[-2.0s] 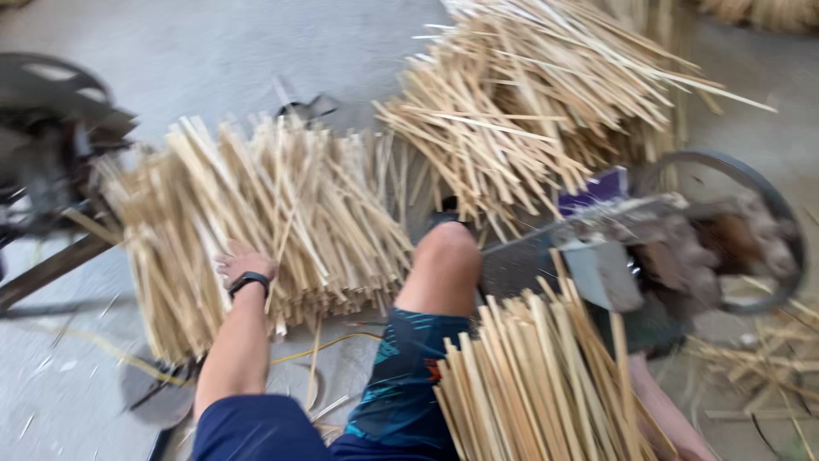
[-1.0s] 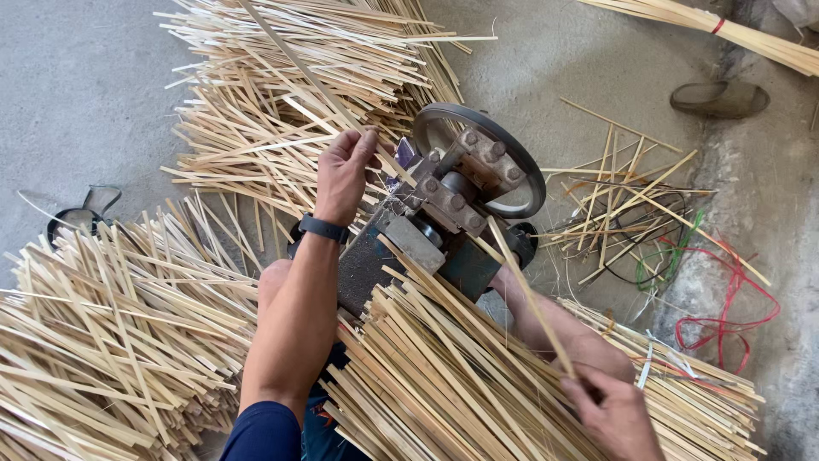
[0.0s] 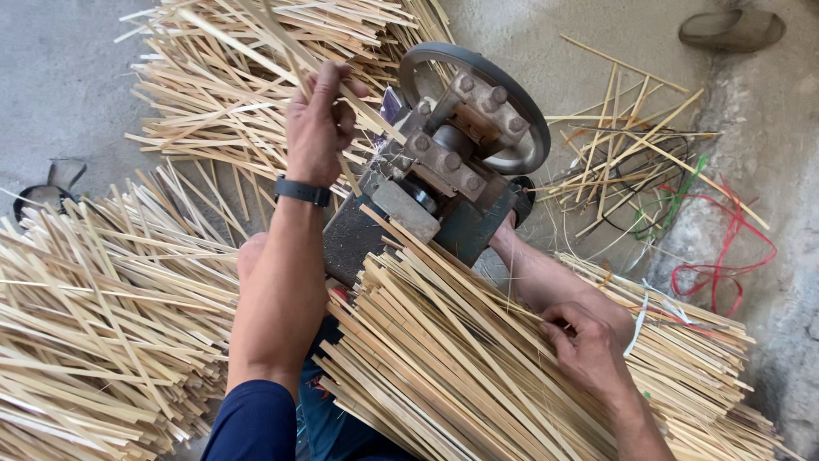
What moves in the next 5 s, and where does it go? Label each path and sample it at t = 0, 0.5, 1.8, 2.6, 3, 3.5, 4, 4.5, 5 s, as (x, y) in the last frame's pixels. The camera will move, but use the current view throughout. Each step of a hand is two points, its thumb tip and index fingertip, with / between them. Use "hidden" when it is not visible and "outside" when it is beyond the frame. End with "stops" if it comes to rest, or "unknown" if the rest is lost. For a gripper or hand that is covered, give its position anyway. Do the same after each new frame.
bunch of bamboo strips: (292, 64) (271, 54) (295, 35) (246, 67) (609, 192) (561, 204) (581, 156) (166, 90) outside
dark bamboo strip: hidden (585, 293) (304, 32) hidden hidden hidden hidden hidden hidden
thin bamboo fiber: hidden hidden (663, 446) (588, 283) (572, 274) hidden hidden hidden hidden
left hand: (326, 67)/(347, 76) (302, 68)/(319, 81) (343, 84)/(346, 88) (269, 71)/(294, 75) (505, 272)/(491, 279) (472, 277)/(466, 265) (470, 267)/(469, 260) (156, 109)/(216, 117) (294, 107)/(310, 111)
right hand: (546, 324)/(547, 312) (616, 326)/(624, 309) (564, 283)/(582, 256) (563, 297)/(551, 307) (541, 284)/(527, 297) outside/(812, 334) (619, 256)/(644, 242) (518, 318)/(513, 313) (564, 294)/(566, 284)

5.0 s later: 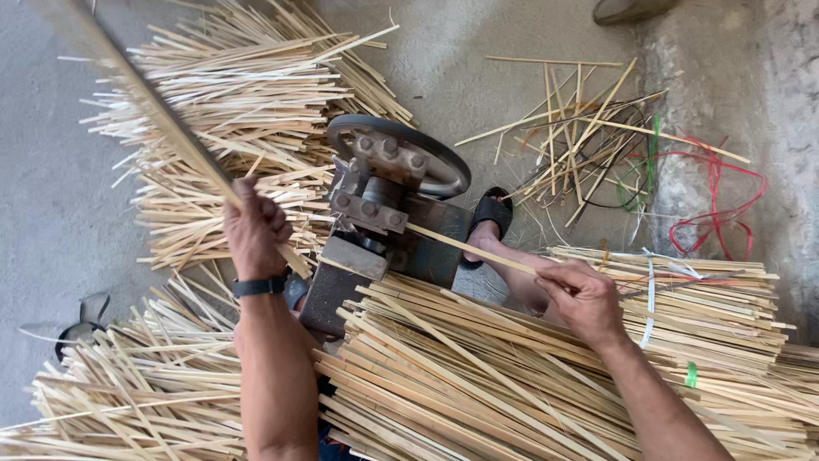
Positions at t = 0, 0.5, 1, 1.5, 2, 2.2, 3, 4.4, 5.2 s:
bunch of bamboo strips: (160, 115) (248, 113) (170, 138) (232, 119) (186, 132) (192, 140) (205, 124) (211, 127) (245, 112)
pale bamboo strip: (512, 264) (326, 179) hidden hidden hidden hidden hidden hidden hidden
tan bamboo strip: hidden hidden (547, 285) (450, 231) (207, 154) hidden hidden hidden hidden
tan bamboo strip: hidden hidden hidden hidden (557, 299) (545, 266) (200, 138) hidden hidden
left hand: (240, 183)/(259, 182) (294, 158)/(308, 165) (227, 172)/(252, 171) (284, 159)/(298, 161) (237, 158)/(261, 160) (235, 164)/(263, 165) (268, 158)/(278, 164) (257, 159)/(275, 156) (296, 157)/(302, 161)
right hand: (538, 282)/(537, 272) (532, 325)/(533, 316) (648, 312)/(650, 305) (558, 312)/(565, 290) (618, 316)/(614, 308) (603, 295)/(602, 282) (577, 352)/(573, 339) (610, 313)/(605, 303) (532, 286)/(547, 254)

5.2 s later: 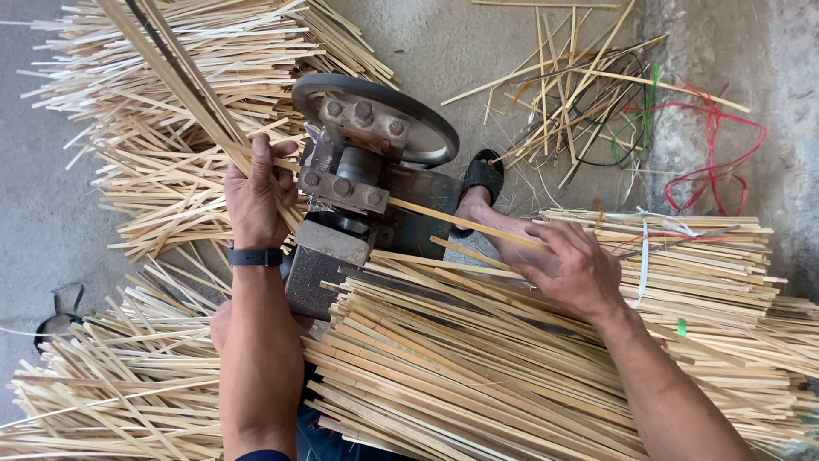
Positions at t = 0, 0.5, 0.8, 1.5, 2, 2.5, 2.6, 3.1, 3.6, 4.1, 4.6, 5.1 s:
bunch of bamboo strips: (192, 90) (122, 105) (136, 107) (140, 102) (167, 106) (167, 101) (155, 103) (169, 107) (185, 107) (136, 123) (185, 110) (140, 112)
yellow bamboo strip: (493, 232) (117, 130) hidden hidden hidden hidden hidden hidden hidden hidden hidden hidden
pale bamboo strip: hidden (540, 261) (529, 246) (136, 133) hidden hidden hidden hidden hidden hidden hidden hidden
pale bamboo strip: hidden hidden hidden (547, 284) (478, 228) (149, 119) hidden hidden hidden hidden hidden hidden
pale bamboo strip: hidden hidden hidden hidden hidden (534, 286) (532, 265) (451, 217) (274, 157) hidden hidden hidden
pale bamboo strip: hidden hidden hidden hidden hidden hidden hidden hidden hidden (526, 246) (152, 114) hidden
left hand: (257, 140)/(265, 143) (197, 145)/(221, 140) (210, 143)/(228, 141) (213, 141)/(227, 142) (242, 142)/(247, 137) (242, 139)/(252, 143) (227, 140)/(240, 146) (237, 142)/(246, 147) (256, 140)/(260, 137) (213, 140)/(227, 156) (258, 143)/(261, 138) (216, 140)/(229, 150)
right hand: (518, 267)/(534, 234) (624, 286)/(624, 275) (578, 277)/(582, 260) (561, 294)/(561, 282) (485, 251)/(482, 231) (535, 290)/(536, 286) (539, 270)/(532, 265) (476, 218)/(474, 219) (492, 311)/(495, 297) (556, 260)/(551, 249) (531, 304)/(528, 299) (563, 267)/(567, 255)

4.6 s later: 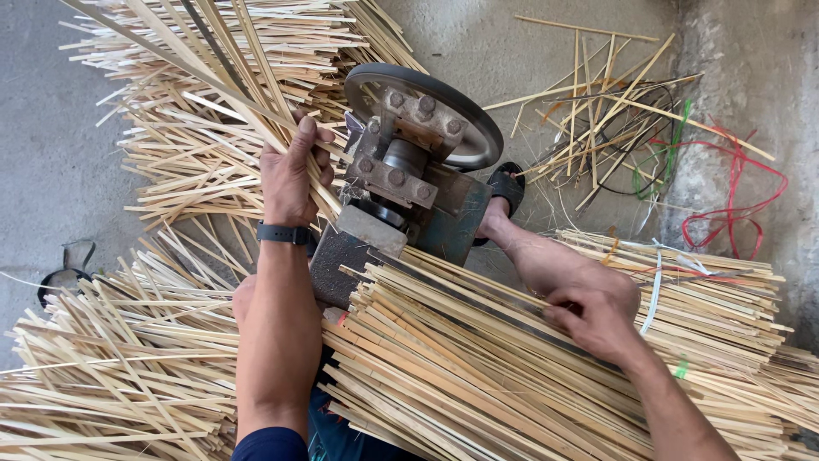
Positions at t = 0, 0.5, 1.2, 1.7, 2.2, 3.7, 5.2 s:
bunch of bamboo strips: (237, 79) (193, 76) (234, 76) (196, 86) (223, 94) (220, 84) (227, 78)
pale bamboo strip: hidden (554, 257) (339, 154) hidden hidden hidden hidden
orange-tan bamboo strip: hidden (527, 301) (525, 300) (551, 256) (243, 103) hidden hidden
left hand: (304, 121)/(305, 116) (262, 113)/(272, 125) (301, 120)/(301, 115) (269, 111)/(286, 125) (291, 121)/(296, 115) (295, 124)/(313, 128) (320, 138)/(326, 137)
right hand: (547, 314)/(545, 309) (586, 282)/(591, 270) (550, 308)/(548, 299) (568, 269)/(570, 255) (577, 321)/(576, 310) (609, 256)/(610, 252) (590, 266)/(593, 246)

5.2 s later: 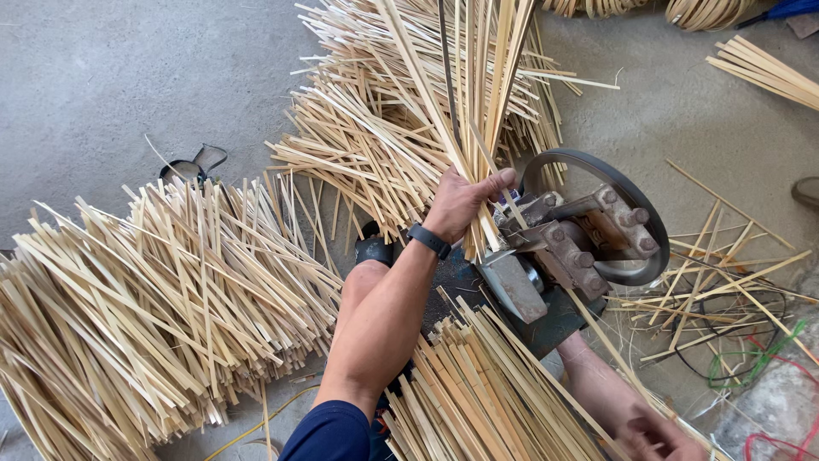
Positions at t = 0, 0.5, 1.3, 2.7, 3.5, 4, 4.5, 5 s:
bunch of bamboo strips: (467, 96) (398, 87) (454, 107) (451, 98) (432, 100) (398, 86) (378, 147) (75, 220)
tan bamboo strip: hidden hidden hidden (592, 424) (511, 205) hidden hidden hidden
left hand: (510, 177)/(504, 176) (454, 137)/(458, 144) (499, 165)/(500, 155) (491, 150)/(491, 157) (498, 169)/(485, 170) (453, 162)/(455, 156) (412, 267)/(414, 244) (169, 305)/(147, 284)
right hand: (648, 410)/(659, 393) (675, 441)/(678, 432) (602, 424)/(602, 410) (627, 453)/(622, 442) (609, 401)/(611, 385) (607, 408)/(605, 391) (402, 285)/(405, 230) (570, 314)/(576, 305)

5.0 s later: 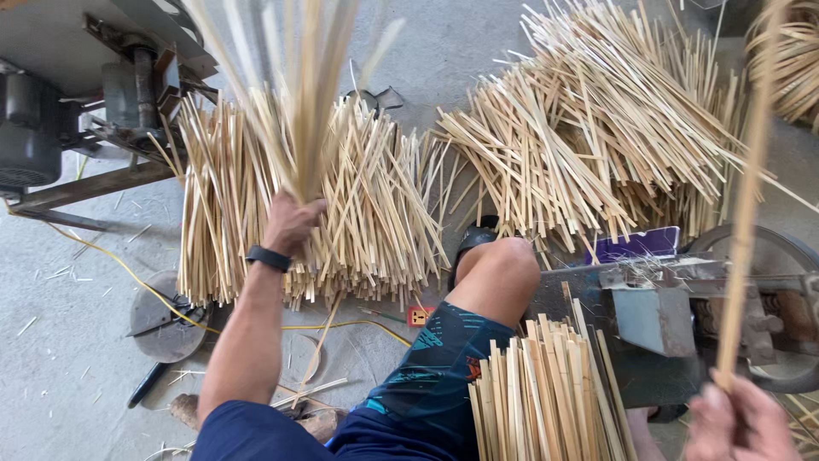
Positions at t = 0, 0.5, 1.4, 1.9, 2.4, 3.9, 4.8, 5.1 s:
bunch of bamboo strips: (292, 102) (274, 195) hidden hidden hidden hidden hidden hidden
tan bamboo strip: (749, 205) (748, 354) (650, 415) (704, 450) (663, 170) (650, 139) (681, 131) (654, 112)
pale bamboo strip: hidden hidden hidden hidden hidden (674, 133) (700, 141) (680, 117)
pale bamboo strip: hidden hidden hidden hidden hidden outside (681, 158) hidden
dark bamboo strip: hidden hidden hidden hidden hidden hidden outside (709, 459)
left hand: (321, 202)/(310, 178) (322, 225)/(261, 193) (626, 352)/(614, 325) (626, 213)/(623, 195) (679, 193)/(686, 194) (680, 154)/(684, 173) (693, 170)/(693, 191) (671, 148)/(677, 171)
right hand: (704, 380)/(712, 374) (739, 457)/(750, 451) outside outside outside outside outside outside

